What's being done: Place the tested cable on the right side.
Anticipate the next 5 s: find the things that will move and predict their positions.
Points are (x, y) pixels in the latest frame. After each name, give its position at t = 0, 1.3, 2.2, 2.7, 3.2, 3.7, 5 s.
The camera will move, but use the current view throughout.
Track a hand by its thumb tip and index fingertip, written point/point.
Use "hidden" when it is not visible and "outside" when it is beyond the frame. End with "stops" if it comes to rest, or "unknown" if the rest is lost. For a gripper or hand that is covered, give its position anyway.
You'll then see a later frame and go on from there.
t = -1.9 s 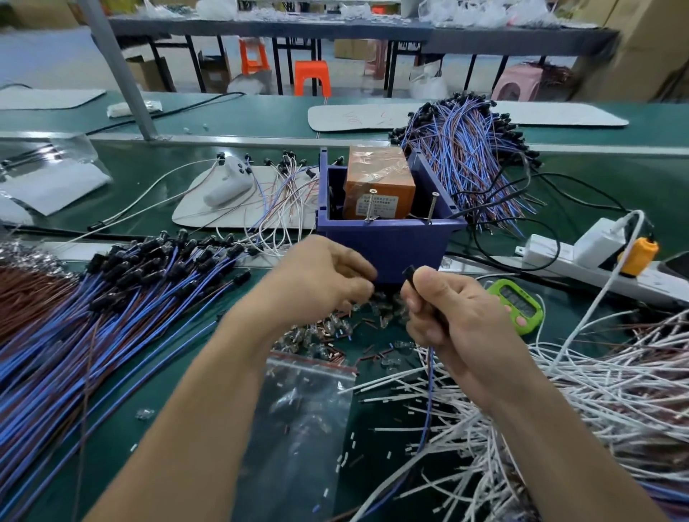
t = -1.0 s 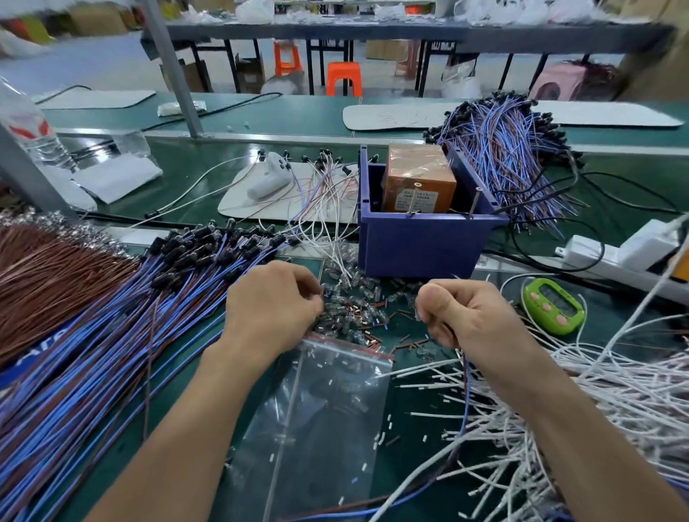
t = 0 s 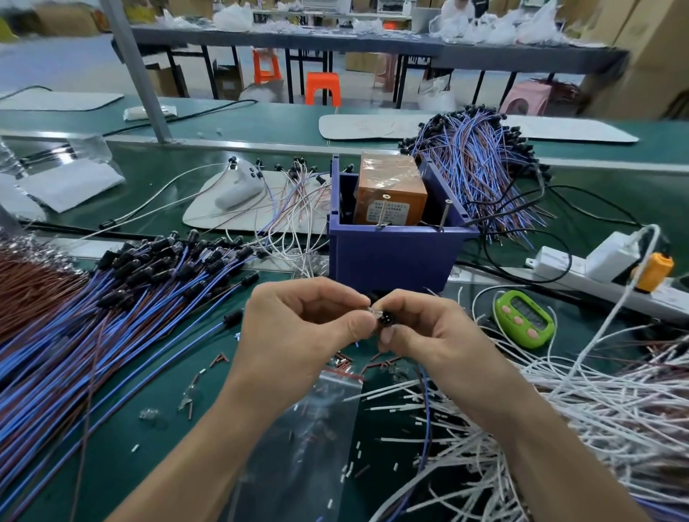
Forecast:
blue and brown cable with black socket: (427, 420) (437, 428) (440, 435) (441, 439) (438, 439) (428, 429) (428, 428)
small clear indicator bulb: (372, 312) (361, 319) (361, 331) (362, 326) (363, 321) (364, 315) (369, 320)
left hand: (382, 321)/(371, 299) (364, 327)/(359, 308) (365, 336)/(363, 322) (362, 337)/(362, 325) (363, 338)/(362, 324) (371, 325)/(367, 305) (372, 329)/(371, 311)
right hand: (378, 332)/(365, 328) (376, 335)/(361, 327) (373, 339)/(357, 334) (373, 341)/(357, 339) (373, 340)/(357, 337) (368, 332)/(359, 319) (377, 330)/(357, 315)

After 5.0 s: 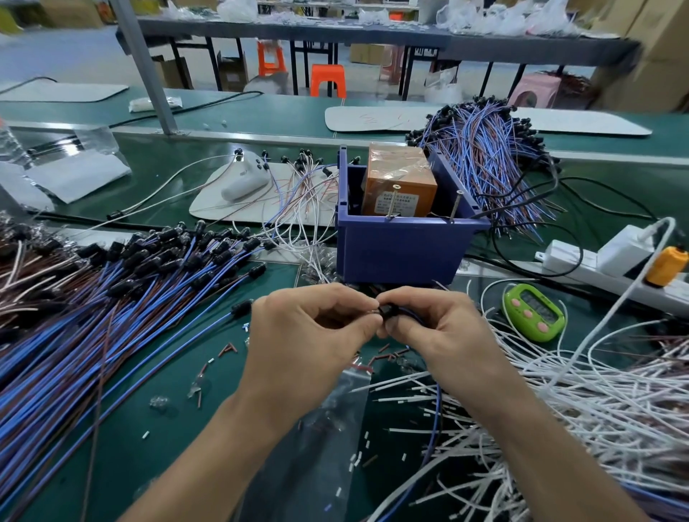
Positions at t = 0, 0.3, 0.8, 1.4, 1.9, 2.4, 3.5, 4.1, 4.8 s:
blue and brown cable with black socket: (437, 420) (440, 421) (445, 426) (443, 429) (445, 434) (439, 422) (431, 420) (434, 424) (439, 433)
small clear indicator bulb: (378, 311) (375, 312) (371, 315) (365, 317) (368, 325) (378, 298) hidden hidden hidden
left hand: (381, 321)/(381, 302) (380, 325)/(380, 307) (381, 325)/(377, 307) (362, 316)/(373, 313) (370, 328)/(380, 315) (367, 290)/(376, 294) (389, 314)/(387, 289) (388, 323)/(388, 301) (398, 353)/(384, 323)
right hand: (386, 322)/(366, 306) (386, 324)/(366, 315) (388, 331)/(366, 329) (379, 327)/(366, 332) (382, 335)/(362, 333) (391, 309)/(379, 300) (402, 315)/(381, 304) (398, 312)/(377, 306) (385, 328)/(368, 318)

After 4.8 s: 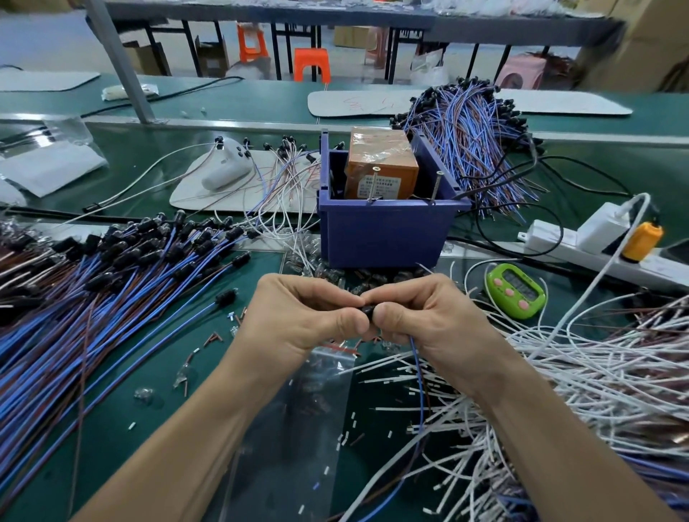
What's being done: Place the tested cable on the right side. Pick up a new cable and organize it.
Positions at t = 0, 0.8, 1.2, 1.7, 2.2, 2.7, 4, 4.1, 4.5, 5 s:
blue and brown cable with black socket: (421, 409) (440, 287) (390, 336) (381, 440) (368, 405) (387, 381) (421, 333) (420, 333) (419, 338) (419, 339)
small clear indicator bulb: hidden (518, 125) (432, 251) (383, 257) (386, 259) (480, 226) (507, 208) (508, 206) (497, 206) (492, 204)
left hand: (379, 333)/(366, 305) (395, 335)/(417, 321) (337, 296)/(329, 289) (349, 298)/(334, 238) (343, 286)/(350, 272) (324, 263)/(330, 249) (346, 219)/(358, 236) stops
right hand: (368, 311)/(351, 302) (493, 170)/(475, 149) (448, 276)/(430, 277) (360, 311)/(362, 324) (370, 294)/(369, 304) (433, 249)/(432, 260) (460, 225)/(462, 232) (458, 225)/(467, 233) (445, 229)/(456, 233) (440, 229)/(448, 234)

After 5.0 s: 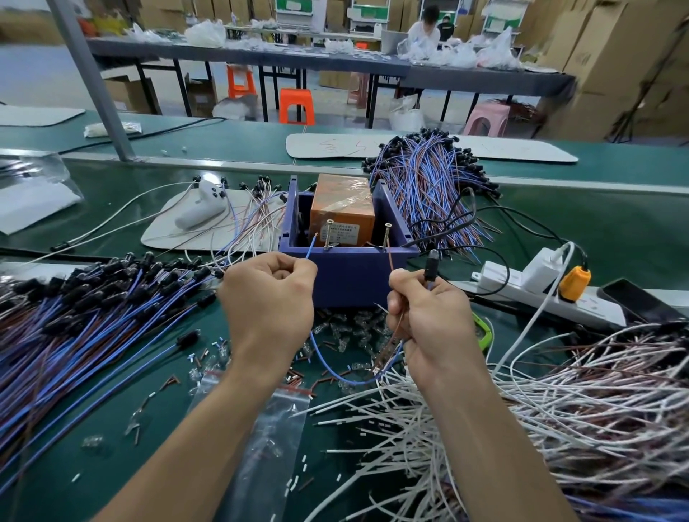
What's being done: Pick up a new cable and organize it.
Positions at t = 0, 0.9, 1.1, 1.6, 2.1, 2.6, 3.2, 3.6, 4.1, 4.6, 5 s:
blue and brown cable with black socket: (361, 383) (361, 378) (367, 392) outside outside outside outside hidden hidden hidden hidden
small clear indicator bulb: (434, 254) (452, 255) (462, 248) hidden hidden hidden hidden hidden hidden hidden hidden
blue and brown cable with black socket: (79, 417) (79, 417) (79, 417) hidden hidden hidden hidden hidden (124, 385) (128, 329) (211, 380)
left hand: (304, 264)/(313, 282) (300, 256)/(312, 264) (325, 252)/(331, 261) (476, 318)/(511, 333) (520, 463)/(536, 498) outside (479, 410)/(514, 415) (143, 396)/(132, 346) (86, 407)/(92, 387) (54, 378)/(41, 357) (102, 422)/(102, 419)
right hand: (390, 274)/(396, 281) (403, 271)/(415, 280) (407, 267)/(420, 277) (474, 330)/(497, 351) outside outside (486, 380)/(497, 452) (194, 352)/(228, 390) (169, 350)/(145, 355) (209, 299)/(212, 285) (331, 291)/(317, 273)

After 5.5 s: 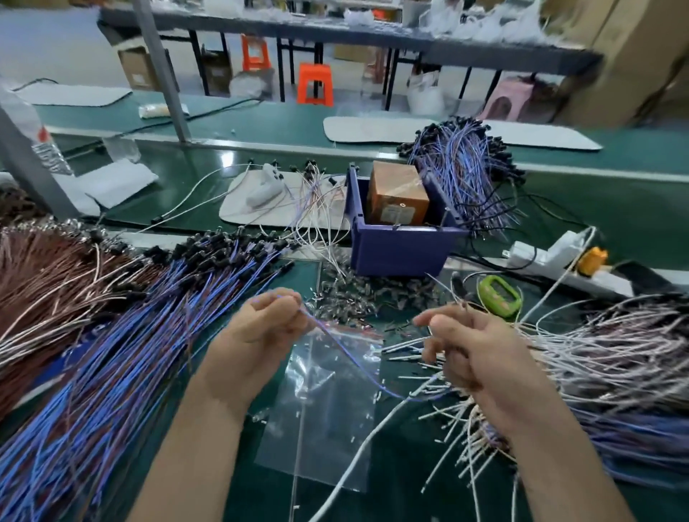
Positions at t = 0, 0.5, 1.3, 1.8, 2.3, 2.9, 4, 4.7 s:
blue and brown cable with black socket: (388, 392) (414, 431) (411, 388) (416, 317) (414, 310) (411, 312) (431, 349) (587, 388)
left hand: (303, 310)/(303, 308) (425, 305)/(418, 304) (428, 302)/(429, 298) (371, 248)/(381, 248) (373, 245)/(377, 234) (375, 238)/(380, 226) (422, 267)/(432, 261) (487, 303)/(507, 327)
right hand: (432, 318)/(419, 324) (402, 334)/(411, 334) (412, 302)/(412, 308) (447, 252)/(449, 258) (434, 248)/(441, 251) (428, 251)/(435, 253) (427, 276)/(435, 276) outside

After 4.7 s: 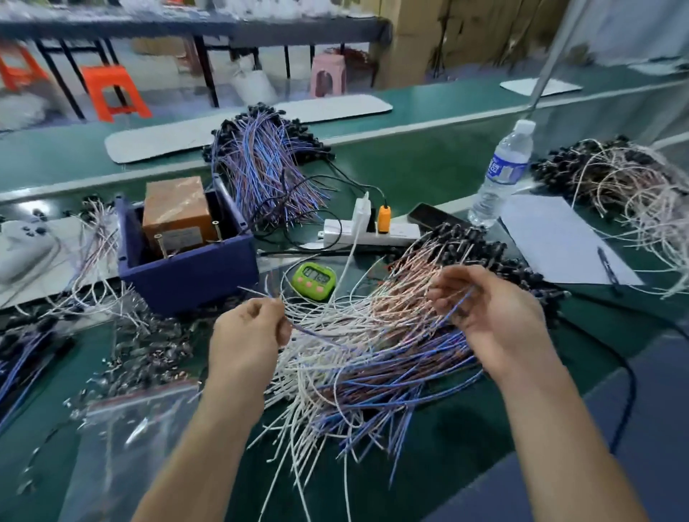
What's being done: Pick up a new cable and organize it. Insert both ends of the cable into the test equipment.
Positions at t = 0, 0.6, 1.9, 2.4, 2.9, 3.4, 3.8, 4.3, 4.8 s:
blue and brown cable with black socket: (371, 349) (434, 363) hidden hidden hidden hidden hidden hidden hidden
blue and brown cable with black socket: hidden hidden hidden outside outside (81, 352) (187, 366) (221, 439) (232, 454)
left hand: (277, 306)/(291, 326) (351, 375)/(355, 376) (11, 446)/(4, 406) outside outside (76, 388)/(70, 375) (88, 418)/(77, 410) (195, 353)/(200, 361) (205, 356)/(204, 340)
right hand: (465, 272)/(444, 277) (513, 305)/(521, 329) (44, 413)/(35, 431) (68, 366)/(26, 354) (70, 354)/(38, 372) (165, 262)/(128, 273) (293, 259)/(283, 270) (202, 374)/(187, 383) (221, 351)/(218, 359)

